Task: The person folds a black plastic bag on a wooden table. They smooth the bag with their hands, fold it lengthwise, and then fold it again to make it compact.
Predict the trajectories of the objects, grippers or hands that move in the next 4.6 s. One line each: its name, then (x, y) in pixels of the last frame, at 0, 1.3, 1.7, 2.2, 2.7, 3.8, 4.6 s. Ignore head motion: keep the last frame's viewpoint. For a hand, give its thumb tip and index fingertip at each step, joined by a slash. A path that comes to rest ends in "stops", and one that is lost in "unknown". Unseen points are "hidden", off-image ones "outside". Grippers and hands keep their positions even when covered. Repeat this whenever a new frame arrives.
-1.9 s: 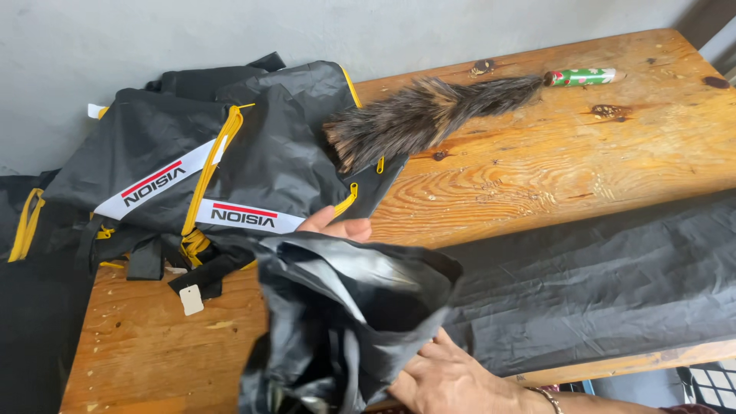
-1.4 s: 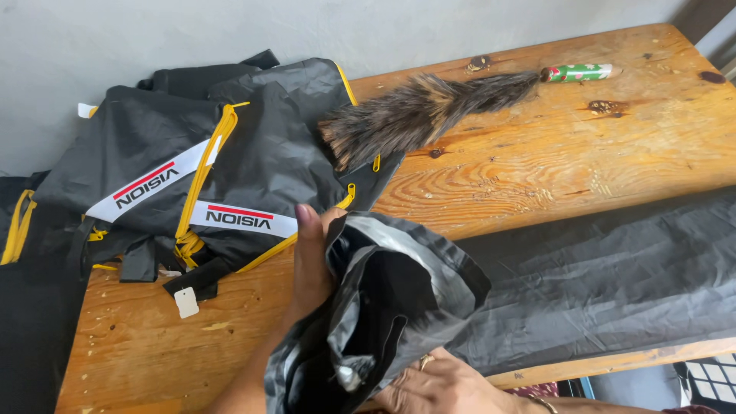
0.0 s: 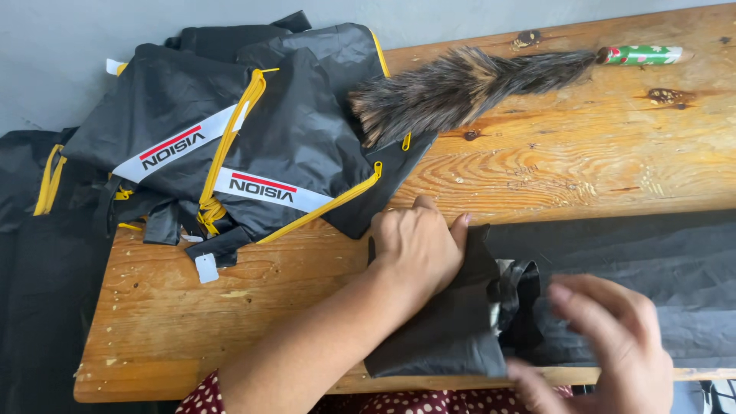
long black plastic bag: (552, 270) (581, 262) (584, 266) (588, 273) (599, 269) (595, 267) (605, 265)
left hand: (466, 214)/(422, 215) (513, 337)/(458, 226) (488, 310)/(470, 227) (487, 243)/(450, 231) (491, 232)/(448, 244) (444, 335)/(440, 250) (453, 321)/(455, 272)
right hand: (510, 356)/(551, 296) (547, 349)/(519, 289) (522, 330)/(507, 308) (507, 381)/(518, 345) (516, 322)/(511, 316) (535, 356)/(523, 356) (515, 354)/(492, 323)

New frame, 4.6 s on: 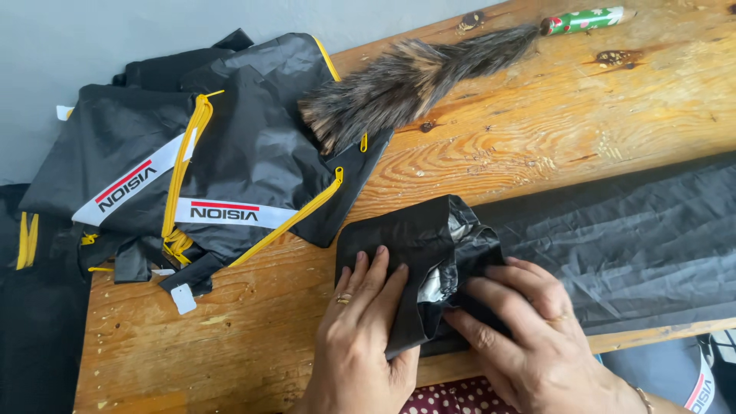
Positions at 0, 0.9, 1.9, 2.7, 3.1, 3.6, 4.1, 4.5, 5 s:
long black plastic bag: (546, 241) (548, 241) (558, 255) (543, 248) (543, 248) (549, 251) (554, 254) (545, 237) (563, 251)
left hand: (408, 319)/(406, 269) (385, 306)/(396, 285) (433, 282)/(428, 275) (424, 285)/(428, 267) (401, 292)/(407, 271) (393, 299)/(398, 258) (437, 322)/(429, 243) (475, 303)/(437, 209) (475, 316)/(437, 212)
right hand: (472, 342)/(448, 315) (464, 315)/(482, 241) (471, 321)/(443, 288) (460, 317)/(444, 303) (482, 324)/(465, 313) (479, 324)/(467, 314) (479, 317)/(465, 309) (520, 326)/(497, 324) (443, 321)/(464, 233)

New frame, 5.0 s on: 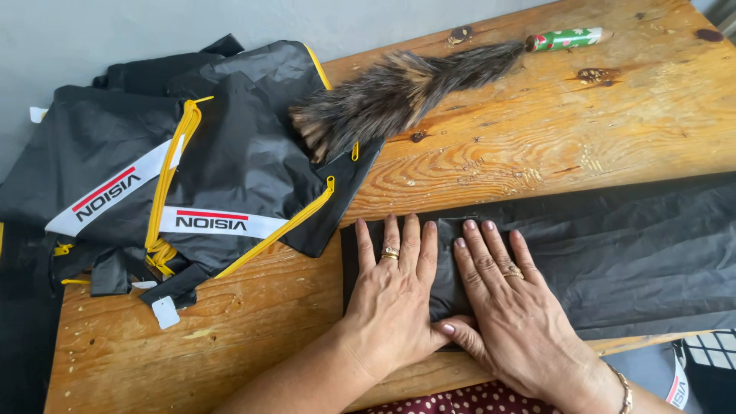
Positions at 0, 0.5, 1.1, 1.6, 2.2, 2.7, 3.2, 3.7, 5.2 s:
long black plastic bag: (552, 262) (527, 275) (543, 243) (513, 274) (515, 259) (505, 272) (506, 256) (509, 256) (516, 256)
left hand: (467, 325)/(430, 222) (436, 329)/(405, 255) (438, 333)/(406, 262) (448, 323)/(404, 246) (451, 307)/(426, 237) (442, 291)/(422, 231) (462, 332)/(424, 234) (465, 332)/(423, 236) (466, 340)/(434, 243)
right hand: (437, 331)/(457, 243) (417, 378)/(409, 266) (502, 364)/(465, 295) (426, 376)/(402, 344) (485, 338)/(457, 308) (476, 382)/(501, 361) (465, 349)/(472, 328) (475, 390)/(474, 333) (517, 257)/(547, 183)

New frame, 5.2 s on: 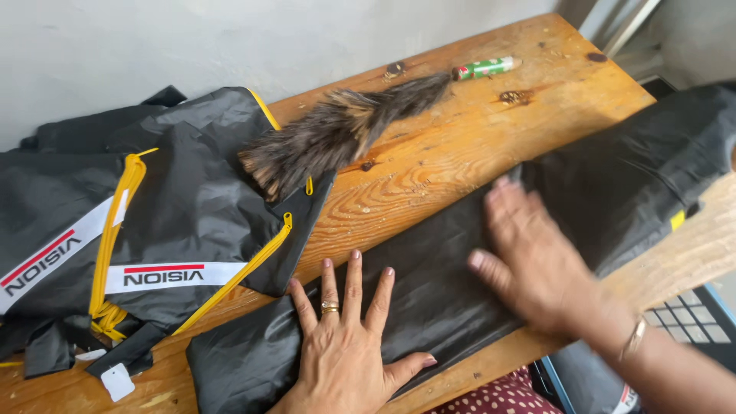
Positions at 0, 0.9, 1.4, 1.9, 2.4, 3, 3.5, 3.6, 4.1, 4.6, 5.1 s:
long black plastic bag: (466, 270) (475, 255) (503, 241) (456, 263) (440, 269) (447, 269) (447, 267) (452, 265) (471, 273) (476, 266) (473, 262)
left hand: (433, 358)/(390, 268) (405, 351)/(379, 269) (425, 361)/(377, 267) (424, 348)/(372, 255) (424, 344)/(372, 254) (419, 394)/(390, 326) (387, 331)/(363, 343) (384, 329)/(360, 343) (397, 361)/(382, 368) (406, 366)/(393, 366) (407, 362)/(403, 357)
right hand: (468, 271)/(484, 201) (371, 377)/(361, 282) (419, 327)/(425, 238) (460, 255)/(478, 191) (449, 274)/(453, 210) (466, 244)/(469, 196) (439, 412)/(415, 363) (415, 407)/(392, 348) (492, 344)/(498, 339) (497, 356)/(505, 356) (479, 354)/(494, 352)

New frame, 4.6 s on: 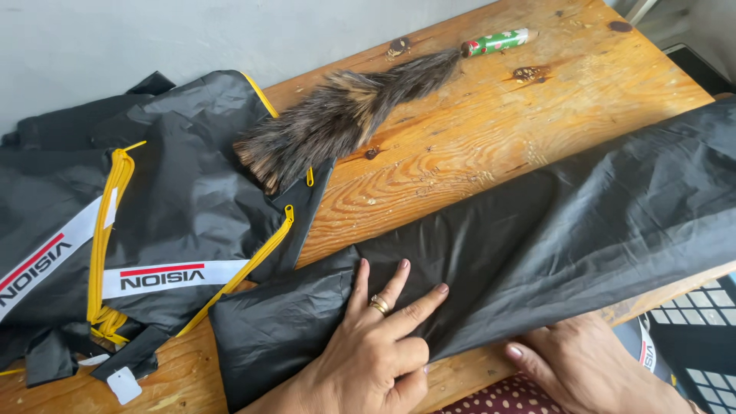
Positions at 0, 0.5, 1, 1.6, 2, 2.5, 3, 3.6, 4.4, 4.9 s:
long black plastic bag: (489, 255) (486, 251) (500, 221) (498, 225) (463, 247) (462, 247) (508, 220) (512, 216) (467, 253) (507, 225)
left hand: (418, 365)/(405, 365) (419, 358)/(414, 353) (433, 356)/(435, 335) (423, 344)/(453, 318) (426, 361)/(431, 339) (430, 365)/(427, 336) (431, 368)/(447, 298) (440, 359)/(445, 294) (441, 354)/(445, 293) (423, 358)/(425, 307)
right hand: (511, 348)/(518, 346) (493, 347)/(508, 343) (459, 332)/(443, 260) (427, 324)/(404, 253) (471, 283)/(471, 205) (462, 269)/(471, 196) (434, 286)/(428, 214) (436, 274)/(431, 203) (474, 235)/(476, 173) (431, 315)/(421, 243)

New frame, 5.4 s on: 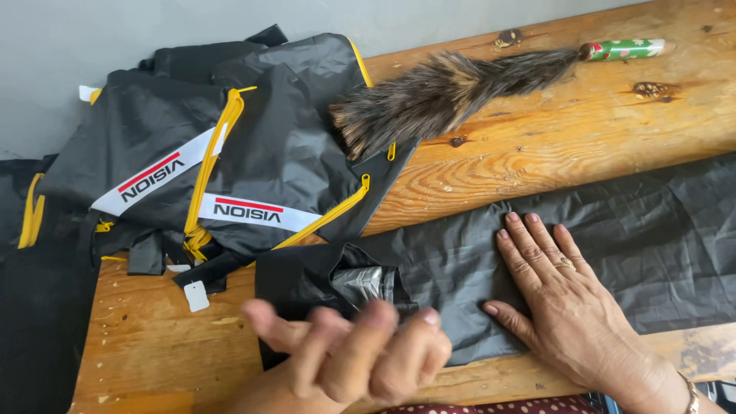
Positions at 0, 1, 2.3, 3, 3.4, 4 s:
long black plastic bag: (483, 276) (491, 276) (573, 274) (566, 265) (557, 240) (556, 279)
left hand: (414, 325)/(409, 307) (382, 281)/(397, 246) (450, 337)/(445, 260) (440, 322)/(439, 262) (433, 334)/(482, 276) (404, 339)/(460, 291)
right hand: (488, 310)/(500, 234) (488, 308)/(501, 234) (460, 340)/(468, 267) (471, 340)/(470, 266) (519, 348)/(518, 276) (595, 282)/(597, 262)

